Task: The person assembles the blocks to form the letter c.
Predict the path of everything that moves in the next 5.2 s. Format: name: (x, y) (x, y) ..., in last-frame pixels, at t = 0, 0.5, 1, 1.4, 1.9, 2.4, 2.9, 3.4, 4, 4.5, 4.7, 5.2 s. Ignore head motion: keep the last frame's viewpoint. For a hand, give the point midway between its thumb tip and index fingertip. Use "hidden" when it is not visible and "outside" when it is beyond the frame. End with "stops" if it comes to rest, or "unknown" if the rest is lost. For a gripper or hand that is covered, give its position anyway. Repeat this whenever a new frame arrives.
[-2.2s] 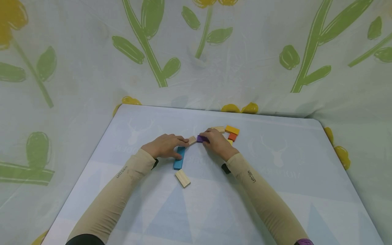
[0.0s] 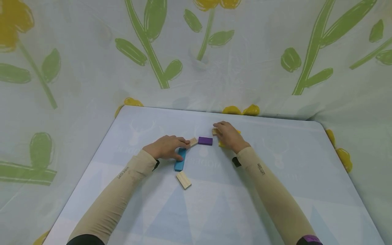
plain wooden block: (216, 132) (216, 132) (216, 132) (216, 131) (217, 126) (217, 127) (216, 131) (211, 139) (204, 154) (201, 163) (200, 169) (199, 178)
right hand: (213, 131) (214, 132) (214, 132) (215, 130) (216, 126) (215, 128) (213, 133) (206, 142) (200, 158) (198, 166) (196, 172) (196, 182)

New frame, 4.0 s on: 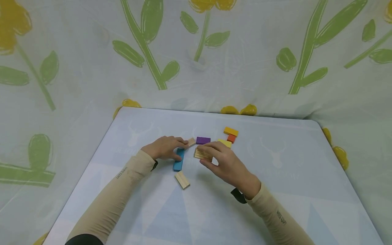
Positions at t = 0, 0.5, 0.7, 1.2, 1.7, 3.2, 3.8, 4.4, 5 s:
plain wooden block: (202, 154) (199, 163) (198, 169) (197, 178) (197, 181) (195, 188) stops
right hand: (198, 157) (196, 165) (194, 171) (194, 181) (196, 184) (193, 190) (203, 176) (218, 149) (219, 142)

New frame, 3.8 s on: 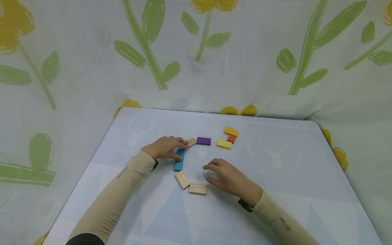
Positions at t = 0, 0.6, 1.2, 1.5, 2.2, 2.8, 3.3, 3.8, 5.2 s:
yellow block: (224, 144) (224, 144) (224, 144) (222, 144) (220, 142) (217, 144) (216, 144) (215, 144) (218, 145)
right hand: (204, 176) (219, 149) (219, 142) (219, 143) (218, 143) (214, 145) (214, 145) (213, 145) (222, 136)

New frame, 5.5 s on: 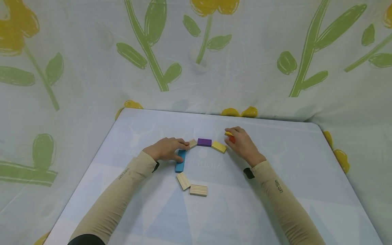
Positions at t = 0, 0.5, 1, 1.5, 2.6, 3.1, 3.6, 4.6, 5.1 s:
orange block: (229, 134) (229, 134) (230, 133) (228, 132) (229, 129) (229, 124) (232, 126) (233, 145) (233, 158)
right hand: (224, 136) (227, 132) (226, 131) (227, 132) (226, 129) (226, 124) (227, 127) (229, 148) (229, 161)

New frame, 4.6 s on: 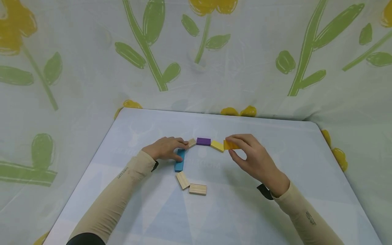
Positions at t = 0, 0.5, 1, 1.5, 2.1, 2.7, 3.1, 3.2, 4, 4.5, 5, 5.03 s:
orange block: (232, 145) (232, 157) (228, 162) (222, 174) (219, 181) (217, 185) (215, 187) (215, 187) (214, 187) (216, 185) stops
right hand: (227, 147) (228, 160) (225, 166) (220, 177) (216, 184) (214, 187) (212, 189) (211, 189) (209, 190) (215, 183) (219, 168) (220, 168)

